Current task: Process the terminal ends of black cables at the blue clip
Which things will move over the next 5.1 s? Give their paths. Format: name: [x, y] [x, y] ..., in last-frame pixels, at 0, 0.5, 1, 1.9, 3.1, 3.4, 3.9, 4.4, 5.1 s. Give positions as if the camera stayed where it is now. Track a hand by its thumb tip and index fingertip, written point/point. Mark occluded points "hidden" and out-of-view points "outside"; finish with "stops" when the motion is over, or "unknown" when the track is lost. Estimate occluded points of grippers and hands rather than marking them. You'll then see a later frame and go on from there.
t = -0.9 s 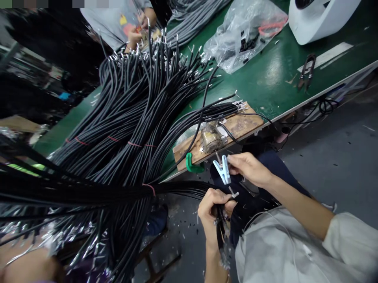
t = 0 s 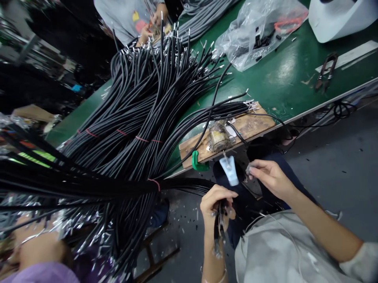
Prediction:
bunch of black cables: [220, 209] [229, 218] [225, 215] [219, 217] [216, 210] [218, 203] [216, 211] [225, 216] [231, 213]
left hand: [238, 205]/[237, 198] [238, 202]/[240, 202] [237, 199]/[239, 200] [232, 199]/[235, 223] [236, 198]/[233, 199] [234, 189]/[235, 194] [234, 210]/[237, 204] [240, 205]/[242, 204] [240, 198]/[241, 198]
right hand: [248, 171]/[247, 175] [238, 191]/[243, 203] [242, 190]/[243, 206] [238, 202]/[238, 198] [229, 158]/[223, 174] [231, 157]/[223, 174] [249, 170]/[246, 174] [247, 189]/[245, 189] [243, 189]/[244, 199]

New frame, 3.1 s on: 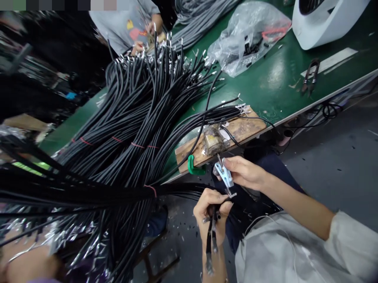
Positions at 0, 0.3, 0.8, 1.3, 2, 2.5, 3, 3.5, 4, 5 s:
bunch of black cables: [213, 212] [214, 205] [212, 214] [222, 218] [227, 215] [221, 216] [221, 211] [223, 212] [219, 215] [217, 219]
left hand: [231, 199]/[229, 201] [230, 191]/[230, 196] [229, 211]/[232, 205] [236, 206]/[238, 205] [236, 199]/[237, 200] [230, 197]/[236, 216] [234, 197]/[236, 205] [239, 198]/[235, 204] [234, 200]/[234, 206] [223, 196]/[232, 214]
right hand: [223, 160]/[218, 176] [225, 159]/[219, 176] [244, 171]/[241, 175] [242, 190]/[240, 190] [238, 190]/[240, 200] [237, 194]/[233, 194] [238, 190]/[240, 193] [228, 174]/[237, 177] [244, 195]/[242, 191] [241, 200]/[237, 195]

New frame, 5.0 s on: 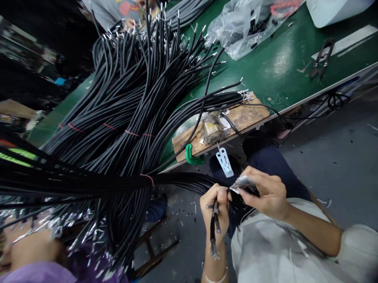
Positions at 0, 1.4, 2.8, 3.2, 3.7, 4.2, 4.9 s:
bunch of black cables: [215, 208] [214, 201] [225, 208] [219, 209] [226, 207] [222, 207] [222, 208]
left hand: [222, 186]/[231, 204] [234, 189]/[228, 192] [232, 189]/[236, 196] [228, 188]/[233, 206] [235, 189]/[240, 203] [227, 187]/[234, 200] [229, 185]/[233, 196]
right hand: [240, 189]/[237, 185] [221, 149]/[219, 164] [239, 183]/[237, 193] [237, 182]/[231, 181] [240, 171]/[237, 165] [234, 182]/[240, 180] [240, 178]/[238, 171]

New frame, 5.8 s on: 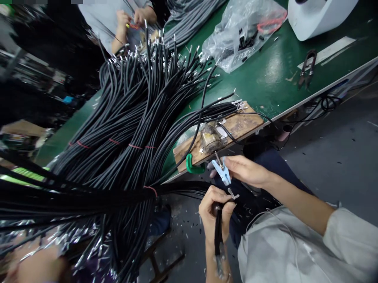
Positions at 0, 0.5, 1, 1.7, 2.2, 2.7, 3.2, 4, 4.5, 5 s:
bunch of black cables: [217, 211] [214, 205] [215, 206] [216, 206] [221, 210] [225, 215] [217, 217] [220, 213] [213, 217] [215, 212]
left hand: [234, 199]/[231, 203] [226, 193]/[225, 193] [226, 192]/[226, 191] [228, 191]/[231, 191] [236, 203]/[236, 194] [236, 201]/[235, 200] [227, 197]/[234, 210] [231, 194]/[237, 211] [227, 198]/[231, 207] [229, 201]/[226, 203]
right hand: [225, 159]/[223, 174] [229, 156]/[213, 177] [225, 159]/[218, 178] [230, 154]/[221, 175] [237, 183]/[238, 186] [232, 189]/[237, 201] [232, 193]/[231, 195] [235, 200]/[234, 186] [232, 198]/[234, 192] [217, 163]/[228, 171]

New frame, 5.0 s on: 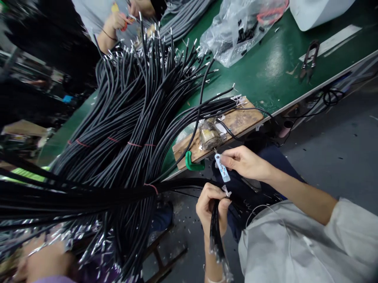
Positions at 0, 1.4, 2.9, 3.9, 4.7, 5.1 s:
bunch of black cables: [215, 208] [216, 208] [222, 202] [220, 214] [223, 209] [227, 206]
left hand: [229, 197]/[226, 199] [229, 199]/[228, 191] [230, 189]/[231, 193] [229, 201]/[230, 205] [233, 192]/[237, 196] [233, 188]/[235, 192]
right hand: [217, 159]/[228, 167] [236, 194]/[233, 198] [235, 151]/[225, 170] [230, 193]/[233, 194] [234, 179]/[237, 181] [235, 180]/[235, 186]

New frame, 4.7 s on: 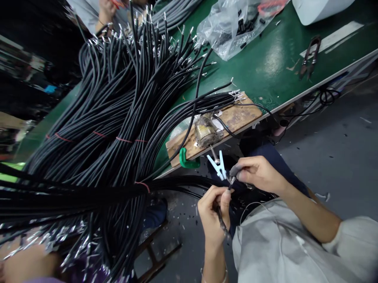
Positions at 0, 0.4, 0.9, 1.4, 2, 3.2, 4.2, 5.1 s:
bunch of black cables: [218, 208] [222, 205] [217, 207] [212, 208] [216, 207] [215, 196] [226, 201] [224, 196]
left hand: [229, 191]/[232, 195] [228, 186]/[231, 190] [223, 186]/[228, 205] [221, 185]/[225, 195] [224, 187]/[228, 194] [225, 183]/[224, 190] [233, 193]/[234, 193] [232, 191]/[234, 201]
right hand: [230, 178]/[233, 180] [230, 178]/[230, 184] [227, 189]/[228, 185] [233, 198]/[229, 202] [233, 180]/[232, 183] [219, 152]/[212, 169] [236, 182]/[236, 189] [234, 185]/[235, 189]

